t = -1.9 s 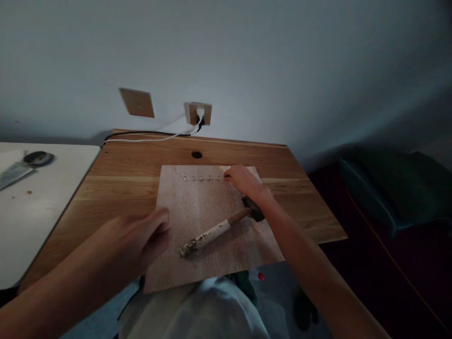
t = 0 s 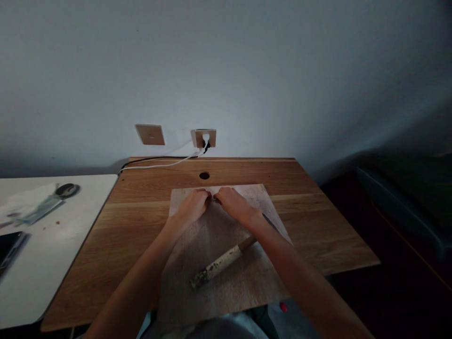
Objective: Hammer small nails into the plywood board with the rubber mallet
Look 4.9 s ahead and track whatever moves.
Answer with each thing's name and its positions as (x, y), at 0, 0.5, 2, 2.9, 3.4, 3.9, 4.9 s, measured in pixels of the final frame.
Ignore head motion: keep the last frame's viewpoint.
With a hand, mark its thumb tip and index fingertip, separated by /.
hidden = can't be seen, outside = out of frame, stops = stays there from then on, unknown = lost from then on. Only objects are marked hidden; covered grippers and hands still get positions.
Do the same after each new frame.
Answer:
rubber mallet with wooden handle: (241, 248) (241, 248) (241, 248) (241, 248) (241, 248) (241, 248) (234, 255)
square plywood board: (222, 249) (222, 249) (222, 249) (164, 237) (148, 238) (180, 243) (217, 247)
bunch of small nails: (212, 197) (213, 197) hidden (225, 221) stops
left hand: (206, 200)/(212, 202) (208, 198)/(211, 200) (235, 229)/(240, 219) (90, 254)/(88, 245) (80, 255)/(76, 247) (118, 258)/(117, 245) (225, 229)/(237, 218)
right hand: (220, 197)/(217, 203) (220, 195)/(216, 201) (270, 251)/(282, 226) (214, 249)/(217, 220) (201, 258)/(201, 226) (240, 248)/(240, 226) (233, 251)/(226, 250)

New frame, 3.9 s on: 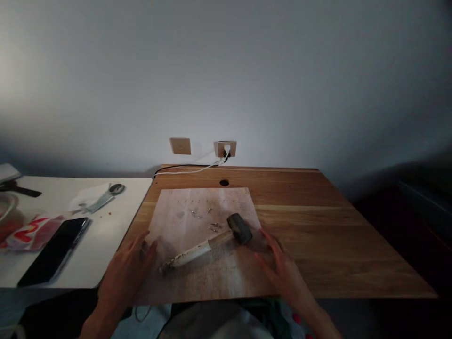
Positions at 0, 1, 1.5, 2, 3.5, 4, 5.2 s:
rubber mallet with wooden handle: (213, 242) (248, 258) (291, 272) (322, 249) (297, 242) (348, 230) (274, 220)
square plywood board: (203, 240) (241, 246) stops
left hand: (154, 246)/(152, 236) (244, 232)/(256, 224) (217, 236)/(220, 234) (218, 239)/(231, 240) (217, 233)/(227, 236) (234, 226)/(240, 227) (246, 195)/(247, 192)
right hand: (260, 252)/(259, 232) (253, 252)/(245, 253) (298, 272)/(293, 253) (317, 281)/(297, 275) (301, 258)/(295, 271) (336, 246)/(328, 256) (283, 233)/(284, 248)

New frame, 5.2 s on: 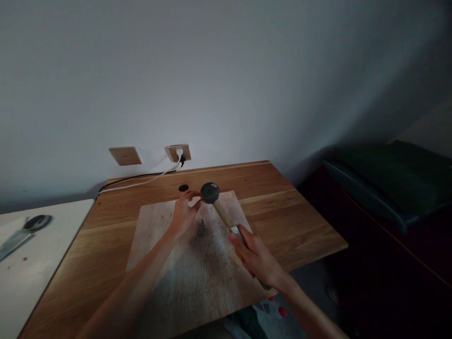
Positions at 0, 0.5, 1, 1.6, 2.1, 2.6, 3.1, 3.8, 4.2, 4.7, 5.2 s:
rubber mallet with wooden handle: (226, 220) hidden hidden (247, 233) (267, 240) (269, 237) (259, 235) (245, 220) (244, 220) (243, 223) (245, 225)
small metal nail: (201, 200) (205, 200) (212, 201) (219, 204) (223, 209) (225, 207) stops
left hand: (201, 200)/(202, 197) (204, 200)/(206, 200) (211, 201)/(213, 202) (215, 203)/(217, 205) (222, 210)/(223, 211) (222, 207)/(226, 209) (219, 204)/(220, 204) (218, 206)/(221, 205) stops

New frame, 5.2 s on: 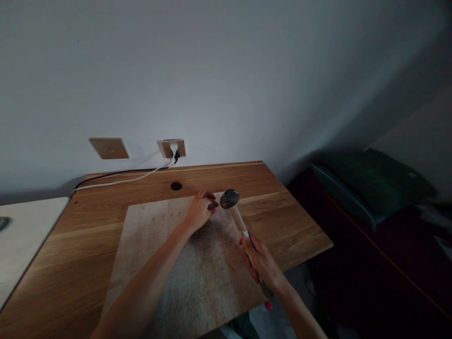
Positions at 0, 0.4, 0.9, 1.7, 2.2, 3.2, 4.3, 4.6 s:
rubber mallet with wooden handle: (242, 226) (242, 226) (239, 226) (239, 226) (228, 225) stops
small metal nail: (218, 204) (217, 204) (207, 211) (208, 205) stops
left hand: (214, 207)/(218, 207) (215, 207)/(217, 207) (193, 227)/(200, 225) (207, 207)/(207, 207) (204, 207)/(207, 208) stops
right hand: (241, 234)/(239, 245) (242, 235)/(240, 247) (240, 235)/(240, 248) (240, 235)/(239, 247) (228, 233)/(230, 246) (228, 233)/(227, 245) (228, 235)/(229, 248) (229, 235)/(229, 249)

